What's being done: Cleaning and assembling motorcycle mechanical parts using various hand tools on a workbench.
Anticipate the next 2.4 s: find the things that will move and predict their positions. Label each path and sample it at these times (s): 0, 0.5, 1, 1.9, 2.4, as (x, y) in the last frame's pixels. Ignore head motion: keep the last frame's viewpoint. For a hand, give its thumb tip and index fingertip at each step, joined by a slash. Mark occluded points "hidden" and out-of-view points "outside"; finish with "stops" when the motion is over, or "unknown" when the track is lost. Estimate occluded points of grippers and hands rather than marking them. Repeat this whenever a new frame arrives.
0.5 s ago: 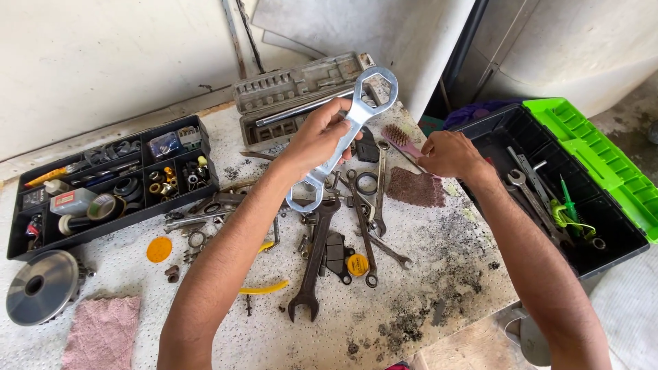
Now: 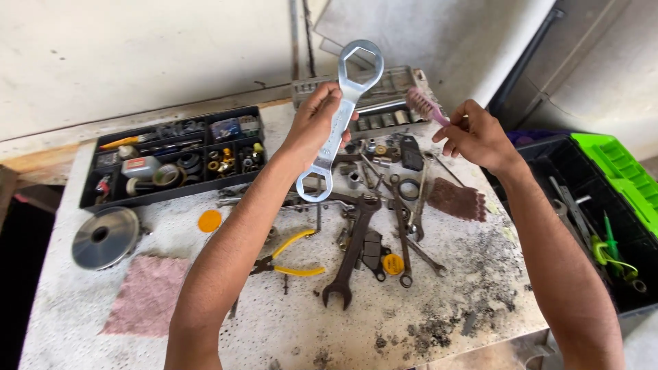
silver double-ended ring wrench: (340, 121) (263, 121) (242, 116) (237, 133) (235, 127)
pink wire brush: (432, 111) (300, 158) (287, 157) (307, 123) (258, 108)
left hand: (339, 92)/(352, 95) (248, 96)/(257, 97) (226, 92)/(241, 89) (246, 123)/(239, 101) (253, 130)/(221, 112)
right hand: (444, 130)/(451, 130) (303, 169)/(309, 159) (290, 167)/(298, 162) (307, 132)/(312, 146) (266, 113)/(281, 132)

